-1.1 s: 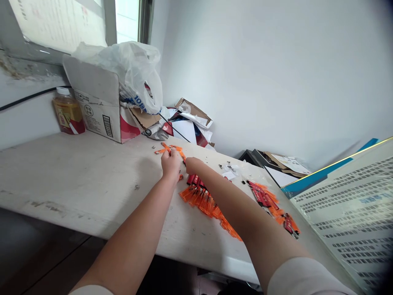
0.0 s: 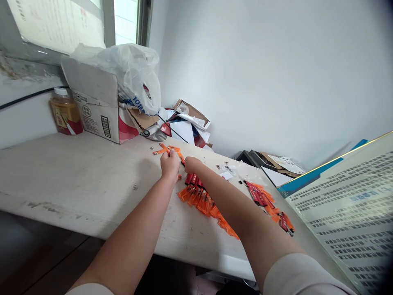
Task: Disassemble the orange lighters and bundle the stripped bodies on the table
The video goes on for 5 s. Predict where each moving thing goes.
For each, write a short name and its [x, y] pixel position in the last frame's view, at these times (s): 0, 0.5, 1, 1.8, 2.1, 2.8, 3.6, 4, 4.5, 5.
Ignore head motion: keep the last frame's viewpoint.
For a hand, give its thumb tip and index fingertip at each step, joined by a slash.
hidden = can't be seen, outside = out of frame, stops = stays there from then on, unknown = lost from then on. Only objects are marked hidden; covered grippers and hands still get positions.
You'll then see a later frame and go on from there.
left hand: [176, 148]/[175, 153] [175, 150]/[174, 153] [187, 151]/[187, 154] [230, 234]/[226, 239] [226, 230]/[226, 218] [235, 241]/[231, 218] [226, 234]/[226, 216] [230, 235]/[231, 220] [230, 234]/[227, 214] [234, 237]/[231, 217]
right hand: [188, 172]/[187, 167] [193, 167]/[195, 170] [215, 237]/[212, 238] [228, 230]/[228, 228] [230, 228]/[224, 215] [230, 228]/[229, 234] [225, 222]/[229, 233] [229, 224]/[228, 235] stops

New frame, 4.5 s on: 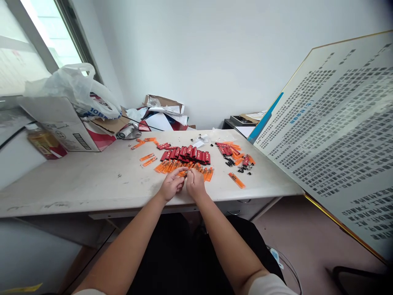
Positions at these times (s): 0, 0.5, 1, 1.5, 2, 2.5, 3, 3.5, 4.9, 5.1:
translucent orange lighter: [182, 174] [182, 175] [173, 173] [175, 183] [169, 177] [168, 181] [181, 181] [186, 182] stops
left hand: [185, 178]/[188, 168] [186, 178]/[189, 169] [181, 176]/[182, 168] [176, 182]/[177, 170] [172, 181]/[173, 172] [169, 176]/[171, 173] [188, 183]/[184, 174] [193, 185]/[191, 175] [192, 186]/[193, 175] [192, 187]/[194, 177]
right hand: [190, 171]/[190, 179] [190, 172]/[190, 179] [193, 171]/[191, 175] [187, 185]/[189, 188] [186, 185]/[187, 183] [186, 185]/[186, 185] [193, 177]/[192, 175] [194, 177]/[196, 173] [193, 180]/[193, 179] [193, 181]/[194, 180]

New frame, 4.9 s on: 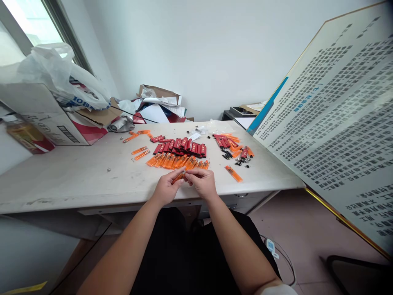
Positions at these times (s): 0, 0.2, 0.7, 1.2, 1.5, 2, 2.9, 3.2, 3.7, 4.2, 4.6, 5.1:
translucent orange lighter: [179, 176] [181, 176] [180, 174] [177, 172] [181, 173] [183, 174] [168, 178] [167, 176] [173, 185] [177, 188] [177, 184] [179, 186]
left hand: [185, 180]/[186, 168] [184, 181]/[187, 170] [185, 177]/[185, 166] [179, 173]/[181, 174] [181, 174]/[181, 179] [184, 174]/[181, 180] [172, 166]/[172, 178] [172, 169]/[170, 178] [177, 171]/[172, 189] [179, 171]/[185, 187] [178, 172]/[183, 187] [178, 172]/[181, 186]
right hand: [185, 174]/[186, 173] [185, 174]/[186, 173] [185, 173]/[186, 171] [182, 173]/[182, 172] [184, 175]/[182, 176] [186, 176]/[184, 182] [183, 175]/[181, 172] [183, 175]/[181, 173] [180, 176]/[174, 177] [183, 178]/[179, 176] stops

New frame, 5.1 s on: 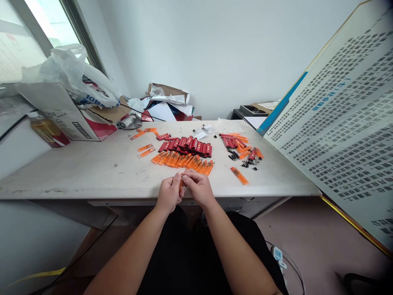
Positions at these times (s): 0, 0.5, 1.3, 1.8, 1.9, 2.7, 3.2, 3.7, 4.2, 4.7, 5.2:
translucent orange lighter: [181, 185] [179, 183] [179, 182] [180, 182] [179, 182] [174, 186] [175, 188] [174, 186] [176, 176] [174, 178] [178, 176]
left hand: [180, 171]/[183, 185] [178, 174]/[180, 178] [178, 178]/[182, 181] [181, 184]/[184, 183] [180, 183]/[184, 184] [178, 174]/[175, 182] [181, 175]/[177, 182] [180, 172]/[182, 185] [180, 166]/[181, 179] [180, 167]/[180, 177] [175, 167]/[180, 171]

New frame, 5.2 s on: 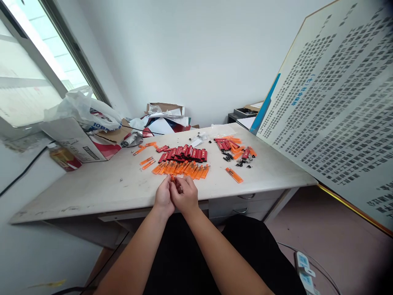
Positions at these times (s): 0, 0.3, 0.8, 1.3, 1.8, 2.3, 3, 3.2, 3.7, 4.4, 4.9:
translucent orange lighter: [174, 182] [172, 178] [174, 178] [174, 182] [175, 186] [176, 186] [176, 186] [177, 188] [179, 190] [174, 195] [171, 200]
left hand: [171, 174]/[176, 177] [171, 175]/[178, 176] [171, 175]/[178, 176] [175, 175]/[177, 180] [177, 186]/[183, 184] [178, 187]/[184, 188] [178, 187]/[184, 190] [178, 189]/[184, 190] [180, 190]/[185, 195] [173, 189]/[183, 194] [169, 187]/[182, 181]
right hand: [174, 182]/[172, 177] [172, 183]/[171, 183] [174, 181]/[171, 186] [174, 183]/[172, 190] [175, 194]/[175, 193] [176, 194]/[176, 194] [177, 194]/[177, 196] [178, 195]/[177, 197] [179, 197]/[178, 200] [175, 200]/[173, 198] [174, 191]/[172, 191]

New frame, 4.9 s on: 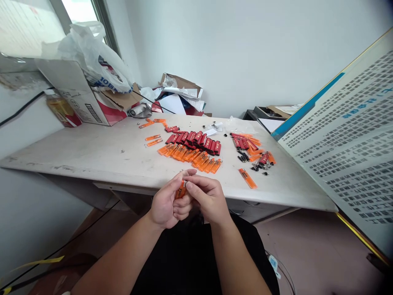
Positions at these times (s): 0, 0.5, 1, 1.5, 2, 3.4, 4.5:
translucent orange lighter: [181, 191] [178, 202] [170, 214] [170, 201] [174, 184] stops
left hand: [182, 176]/[196, 172] [180, 185]/[194, 182] [174, 196]/[189, 192] [173, 182]/[183, 175] [172, 178]/[180, 169] [174, 184]/[176, 179] [174, 188]/[179, 172]
right hand: [188, 183]/[183, 180] [185, 194]/[184, 193] [177, 205]/[176, 206] [181, 197]/[182, 187] [174, 187]/[172, 192] [172, 192]/[171, 205] [173, 193]/[170, 195]

